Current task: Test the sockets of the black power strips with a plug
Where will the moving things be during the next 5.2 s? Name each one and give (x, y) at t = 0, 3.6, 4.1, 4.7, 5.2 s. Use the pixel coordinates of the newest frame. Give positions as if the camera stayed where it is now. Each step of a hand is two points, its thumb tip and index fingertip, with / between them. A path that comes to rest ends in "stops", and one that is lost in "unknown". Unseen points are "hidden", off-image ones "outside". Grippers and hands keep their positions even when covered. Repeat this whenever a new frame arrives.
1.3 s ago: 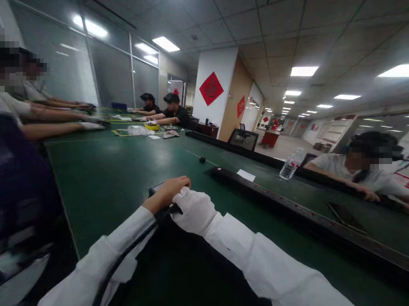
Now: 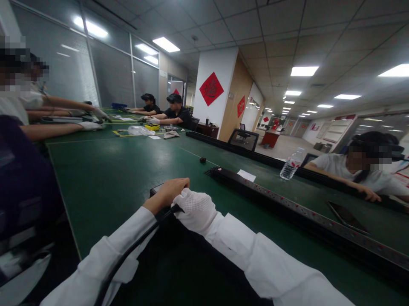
black plug with cable: (176, 208) hidden outside outside outside
long black power strip with red indicators: (199, 248) outside hidden (302, 269) (302, 269)

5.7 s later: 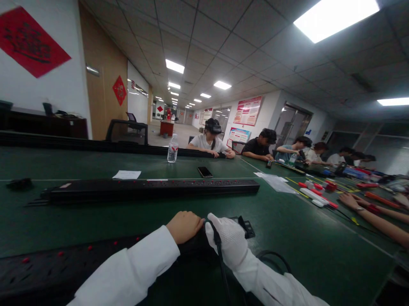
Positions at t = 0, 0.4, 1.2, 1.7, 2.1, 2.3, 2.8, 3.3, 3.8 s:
right hand: (210, 228)/(208, 217) (207, 227)/(204, 221) (208, 231)/(206, 220) (207, 232)/(206, 220) (208, 231)/(206, 220) (208, 231)/(206, 220) (208, 232)/(205, 219) (206, 239)/(206, 219) (207, 234)/(206, 220)

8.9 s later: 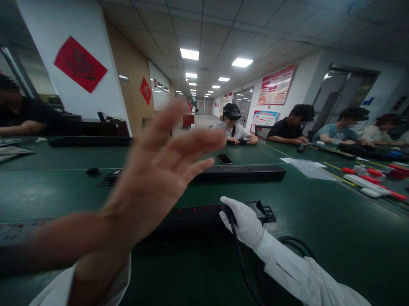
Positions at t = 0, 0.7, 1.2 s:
black plug with cable: (229, 214) (238, 191) (217, 204)
right hand: (226, 214)/(224, 200) (236, 191)/(234, 182) (213, 205)/(210, 196)

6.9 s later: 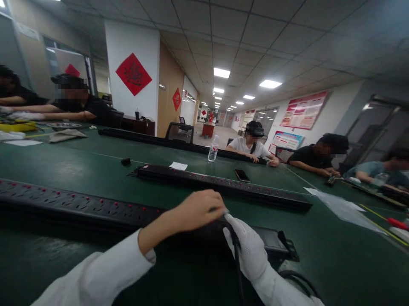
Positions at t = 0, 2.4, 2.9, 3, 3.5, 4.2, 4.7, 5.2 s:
black plug with cable: (232, 234) (229, 231) (229, 229) (228, 229) (231, 230) (225, 215) (219, 220) (214, 228)
right hand: (230, 232)/(227, 215) (224, 230)/(224, 214) (224, 231)/(225, 214) (225, 231)/(225, 215) (227, 231)/(226, 214) (221, 211)/(220, 204) (214, 223)/(213, 211) (212, 229)/(211, 214)

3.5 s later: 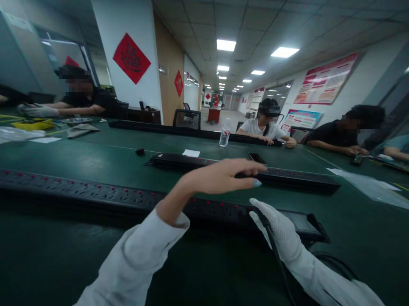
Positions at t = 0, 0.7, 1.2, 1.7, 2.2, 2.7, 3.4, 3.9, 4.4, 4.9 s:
black plug with cable: (261, 217) (254, 202) (247, 207) (243, 215) stops
left hand: (252, 182)/(266, 168) (235, 204)/(235, 203) stops
right hand: (255, 217)/(253, 200) (249, 198)/(246, 191) (242, 210)/(239, 197) (240, 216)/(238, 201) stops

